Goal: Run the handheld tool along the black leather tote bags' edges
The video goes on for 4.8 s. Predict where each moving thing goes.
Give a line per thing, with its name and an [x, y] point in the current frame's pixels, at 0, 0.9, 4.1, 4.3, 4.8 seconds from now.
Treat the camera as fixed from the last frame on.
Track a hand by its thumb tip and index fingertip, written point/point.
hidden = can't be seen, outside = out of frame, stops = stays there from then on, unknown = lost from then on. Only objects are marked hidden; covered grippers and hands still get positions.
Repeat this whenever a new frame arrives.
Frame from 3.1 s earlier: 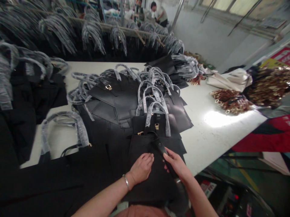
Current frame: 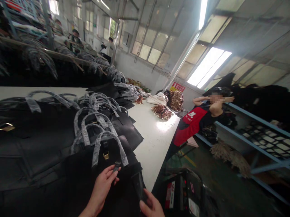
black handheld trimming tool with hose: hidden [134, 191] hidden [106, 216] [122, 208]
black leather tote bag: [116, 190] outside hidden hidden hidden
black leather tote bag: [86, 166] [86, 166] [86, 166] [86, 166] outside
left hand: [118, 171]/[115, 167] [108, 187]/[110, 177] unknown

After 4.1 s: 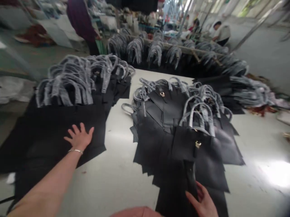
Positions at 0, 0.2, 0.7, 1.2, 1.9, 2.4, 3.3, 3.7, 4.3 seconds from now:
black handheld trimming tool with hose: hidden [197, 186] [212, 198] [220, 196] [213, 189] [217, 190] [216, 188] [214, 192] [218, 189]
black leather tote bag: [61, 136] [69, 136] [95, 132] stops
black leather tote bag: [193, 190] [193, 190] [202, 198] [199, 201] [204, 195] [206, 194] [206, 198] [204, 195] [210, 192]
left hand: [92, 129]/[82, 125] [108, 126]/[101, 118] [183, 176]/[188, 165] [179, 204]/[175, 198] [197, 172]/[201, 170] [196, 175]/[199, 168] [194, 171]/[193, 167] [191, 161]/[189, 165] [190, 153]/[193, 156]

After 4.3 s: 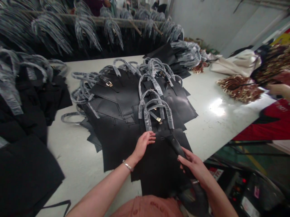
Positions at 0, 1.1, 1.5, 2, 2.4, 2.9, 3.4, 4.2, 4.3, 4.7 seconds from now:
black handheld trimming tool with hose: [178, 149] [159, 149] [165, 142] [182, 144] [183, 138] [191, 141] [198, 148] [214, 152] [219, 162] [220, 186]
left hand: [150, 133]/[155, 133] [157, 162]/[162, 157] [159, 163]/[162, 153] [159, 163]/[162, 153] [157, 161]/[163, 153] [156, 161]/[163, 153] [156, 161]/[163, 153] [154, 150]/[155, 142] [154, 144]/[149, 134] [148, 142]/[142, 138]
right hand: [177, 155]/[177, 146] [160, 156]/[159, 146] [163, 148]/[164, 139] [177, 143]/[177, 141] [181, 138]/[182, 134] [187, 135]/[188, 137] [195, 142]/[195, 145] [211, 151]/[212, 147] [218, 160]/[219, 155] [219, 188]/[221, 180]

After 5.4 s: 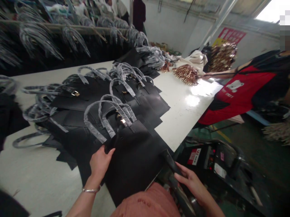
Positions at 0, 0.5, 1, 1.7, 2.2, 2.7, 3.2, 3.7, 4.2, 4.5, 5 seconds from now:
black handheld trimming tool with hose: [174, 167] [177, 148] [181, 161] [179, 151] [169, 145] [175, 143] [174, 139] [157, 137] [157, 144] [155, 141] [150, 146]
black leather tote bag: [135, 160] [135, 160] [134, 160] [135, 160] [93, 170] [148, 152] [144, 155] [143, 158] [140, 156] stops
left hand: [113, 148]/[106, 148] [112, 150]/[106, 150] [112, 150]/[108, 150] [112, 150]/[109, 148] [93, 141]/[100, 138] [136, 129]/[134, 126] [144, 152]/[146, 144] [143, 158]/[146, 150] stops
right hand: [175, 173]/[173, 162] [176, 150]/[179, 145] [180, 161]/[178, 159] [179, 155]/[180, 151] [168, 149]/[171, 145] [175, 150]/[178, 143] [171, 144]/[176, 138] [157, 135]/[156, 133] [159, 142]/[159, 140] [157, 142]/[157, 139] [152, 145]/[151, 143]

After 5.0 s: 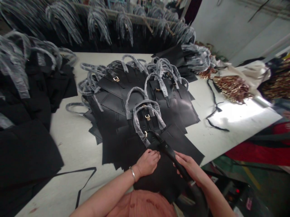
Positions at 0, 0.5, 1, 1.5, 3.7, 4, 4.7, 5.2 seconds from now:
black handheld trimming tool with hose: [171, 154] [171, 157] [162, 165] [163, 165] hidden [163, 151] [161, 147] [154, 149]
black leather tote bag: [167, 165] [167, 165] [167, 165] [167, 165] outside outside [44, 161] [44, 161]
left hand: [157, 163]/[162, 157] [153, 166]/[157, 163] [149, 169]/[152, 167] [145, 172]/[150, 169] outside [14, 138]/[7, 133] [142, 162]/[147, 156] [143, 163]/[147, 157]
right hand: [174, 154]/[172, 151] [176, 160]/[173, 155] [168, 168]/[165, 163] [167, 173]/[164, 165] unknown

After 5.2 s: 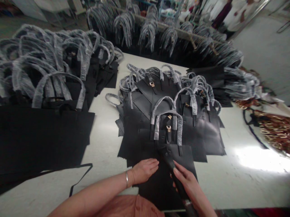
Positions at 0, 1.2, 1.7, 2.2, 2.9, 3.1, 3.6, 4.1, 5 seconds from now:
black handheld trimming tool with hose: [170, 164] [148, 151] [199, 170] [191, 166] outside outside [208, 193] [189, 178] [183, 168]
black leather tote bag: [167, 175] [167, 175] [167, 175] [167, 175] [167, 175] [202, 186] [193, 181] [197, 187] [200, 199]
left hand: [154, 172]/[159, 168] [154, 175]/[158, 174] [161, 172]/[167, 165] [162, 171]/[168, 165] [162, 146]/[163, 137] [170, 138]/[174, 132] [171, 132]/[172, 130] [160, 134]/[162, 134] [165, 158]/[165, 155]
right hand: [172, 167]/[171, 160] [151, 157]/[151, 149] [200, 165]/[197, 163] [193, 164]/[189, 160] outside outside [219, 209]/[211, 199] [197, 191]/[188, 178] [190, 175]/[182, 166]

